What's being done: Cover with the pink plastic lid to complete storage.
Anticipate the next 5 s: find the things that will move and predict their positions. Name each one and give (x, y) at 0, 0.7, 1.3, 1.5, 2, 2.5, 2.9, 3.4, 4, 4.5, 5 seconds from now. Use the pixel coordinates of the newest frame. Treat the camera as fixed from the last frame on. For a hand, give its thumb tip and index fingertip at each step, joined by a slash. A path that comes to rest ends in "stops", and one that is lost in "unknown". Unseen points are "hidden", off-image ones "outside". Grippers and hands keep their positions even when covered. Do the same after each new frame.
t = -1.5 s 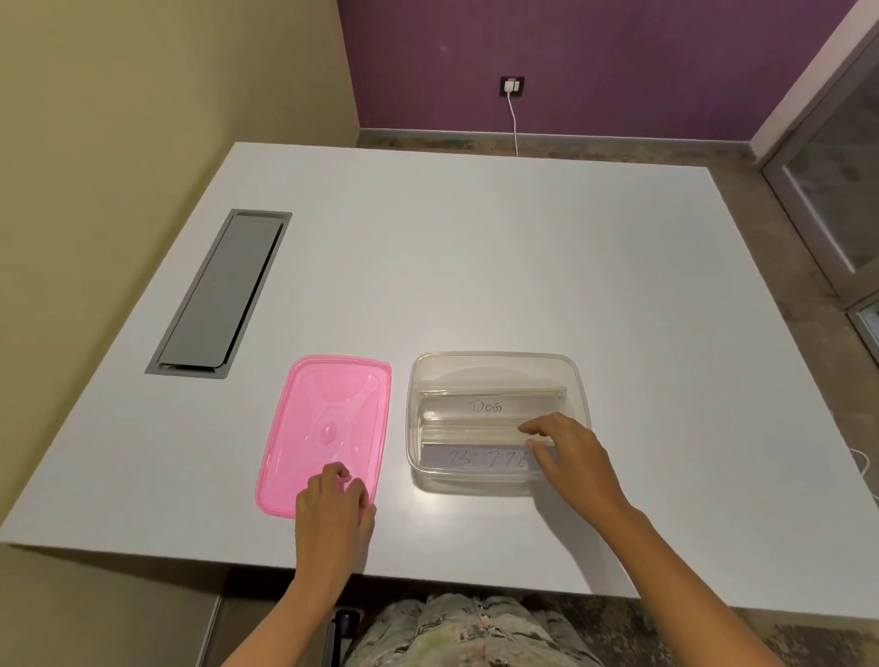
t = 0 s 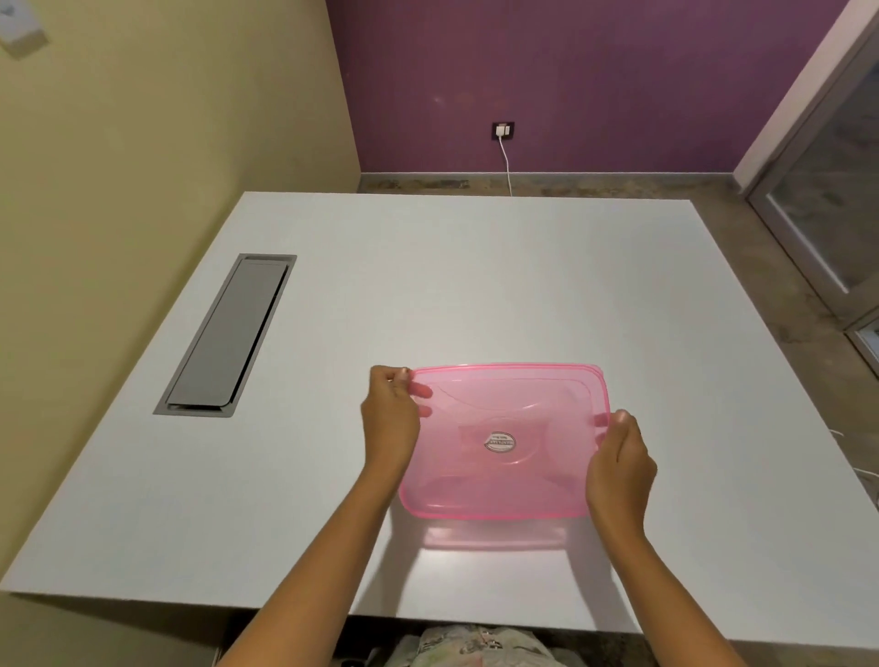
left hand: (397, 373)/(412, 381) (422, 379)/(416, 394) (421, 379)/(417, 394) (424, 404)/(413, 414) (426, 381)/(418, 387) (425, 365)/(420, 390) (419, 369)/(418, 393) (420, 370)/(419, 390) (415, 381)/(420, 381) (412, 385)/(418, 384) (412, 384)/(412, 407)
right hand: (628, 421)/(594, 425) (594, 423)/(592, 432) (589, 414)/(591, 424) (585, 408)/(588, 419) (586, 398)/(584, 404) (588, 397)/(582, 403) (578, 372)/(569, 387) (572, 383)/(563, 391) (572, 382)/(563, 392) (585, 412)/(588, 436) (600, 424)/(586, 451)

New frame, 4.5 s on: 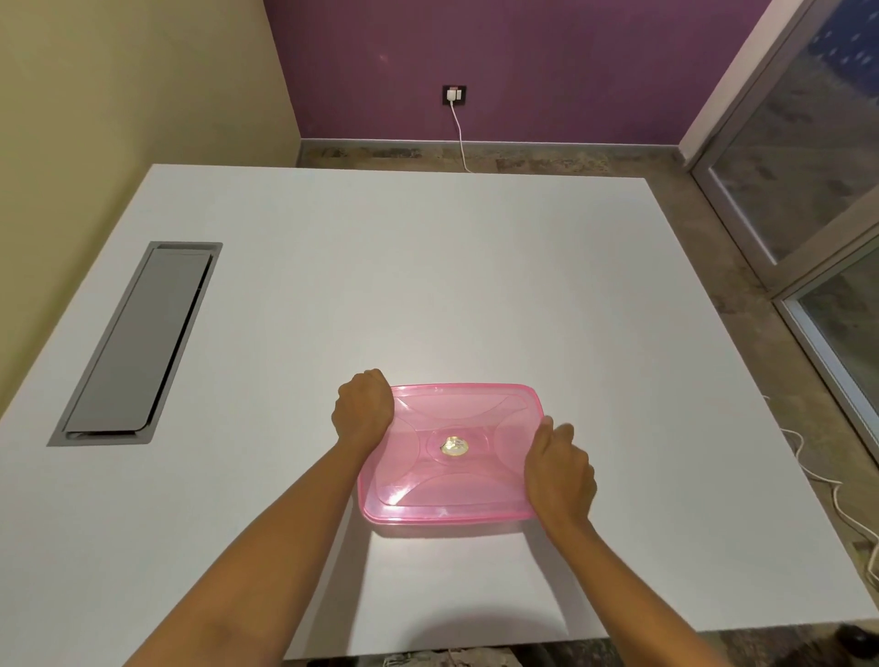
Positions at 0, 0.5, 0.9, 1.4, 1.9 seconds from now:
left hand: (361, 396)/(368, 393) (360, 400)/(361, 422) (341, 462)/(352, 469) (353, 450)/(355, 456) (383, 434)/(370, 391)
right hand: (548, 420)/(551, 443) (563, 433)/(549, 458) (562, 432)/(548, 457) (555, 430)/(552, 445) (535, 371)/(536, 393)

